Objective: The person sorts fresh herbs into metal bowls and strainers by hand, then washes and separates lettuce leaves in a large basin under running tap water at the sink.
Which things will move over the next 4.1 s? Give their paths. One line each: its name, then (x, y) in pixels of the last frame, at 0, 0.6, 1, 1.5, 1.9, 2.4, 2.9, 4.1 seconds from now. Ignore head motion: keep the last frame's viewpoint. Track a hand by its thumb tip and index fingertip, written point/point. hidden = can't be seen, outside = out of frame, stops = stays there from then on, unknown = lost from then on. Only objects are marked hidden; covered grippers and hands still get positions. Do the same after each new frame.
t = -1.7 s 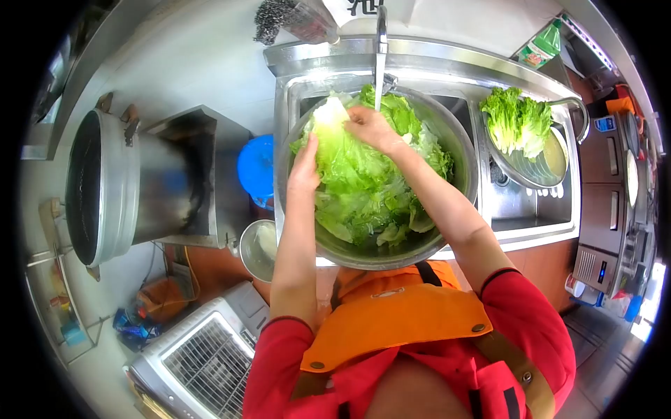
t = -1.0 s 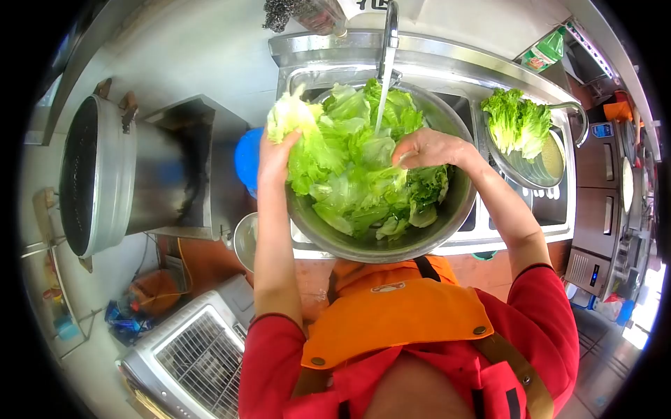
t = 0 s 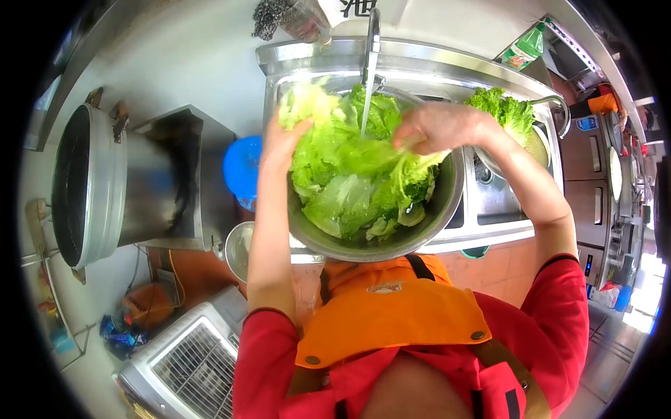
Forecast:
bunch of lettuce leaves: (317, 128) (346, 131) (328, 152) (300, 182) (297, 151) (302, 169) (342, 176) (374, 203)
loose lettuce leaf: (386, 157) (360, 123) hidden hidden hidden hidden hidden hidden
left hand: (312, 121)/(300, 98) (347, 108)/(333, 102) (323, 144)/(306, 125) (297, 178)/(279, 160) (297, 145)/(276, 123) (303, 171)/(275, 151) (332, 192)/(329, 150) (367, 207)/(381, 181)
right hand: (416, 154)/(398, 145) (360, 102)/(358, 82) (367, 94)/(363, 86) (355, 128)/(349, 123) (379, 143)/(369, 137) (316, 119)/(315, 116) (350, 138)/(343, 135) (383, 149)/(387, 142)

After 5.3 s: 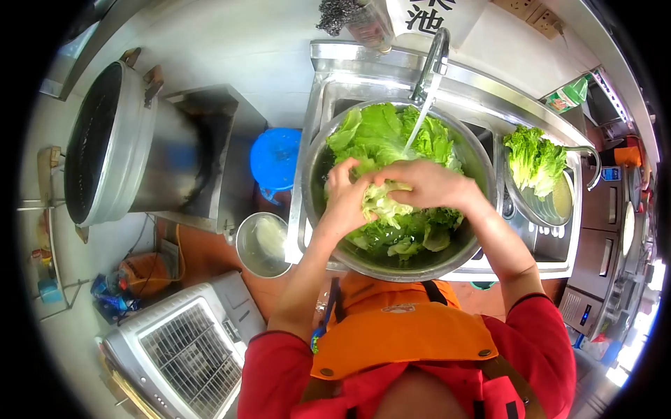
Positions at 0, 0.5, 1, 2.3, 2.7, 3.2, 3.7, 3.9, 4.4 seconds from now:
bunch of lettuce leaves: (383, 204) (380, 211) (391, 209) (384, 208) (387, 202) (394, 229) (396, 221) stops
broad green lettuce leaf: (375, 136) (370, 143) (378, 135) (379, 140) (383, 139) (389, 151) (373, 155) (381, 150) (381, 150)
left hand: (375, 214)/(374, 173) (377, 229)/(369, 193) (377, 229)/(385, 191) (365, 219)/(361, 172) (369, 212)/(370, 177) (373, 243)/(384, 216) (377, 237)/(386, 204) stops
right hand: (392, 197)/(379, 181) (360, 118)/(359, 115) (406, 155)/(402, 150) (400, 152)/(414, 154) (412, 139)/(411, 133) (410, 175)/(403, 161) (395, 159)/(394, 150) (420, 137)/(421, 124) (424, 143)/(421, 122)

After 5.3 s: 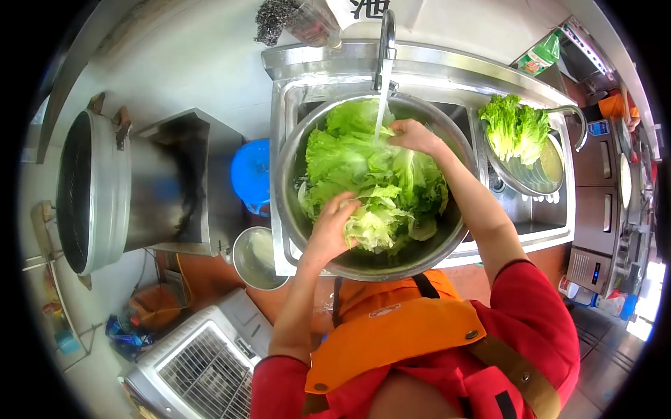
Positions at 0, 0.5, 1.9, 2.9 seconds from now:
bunch of lettuce leaves: (375, 218) (382, 189) (386, 205) (388, 211)
pale-stemmed lettuce leaf: (359, 117) (359, 117) (355, 114) (371, 156)
left hand: (355, 239)/(358, 204) (363, 198)/(367, 170) (369, 228)/(368, 199) (369, 226)/(372, 197)
right hand: (388, 141)/(390, 132) (373, 161)/(359, 141) (369, 127)/(380, 117) (396, 162)/(390, 152)

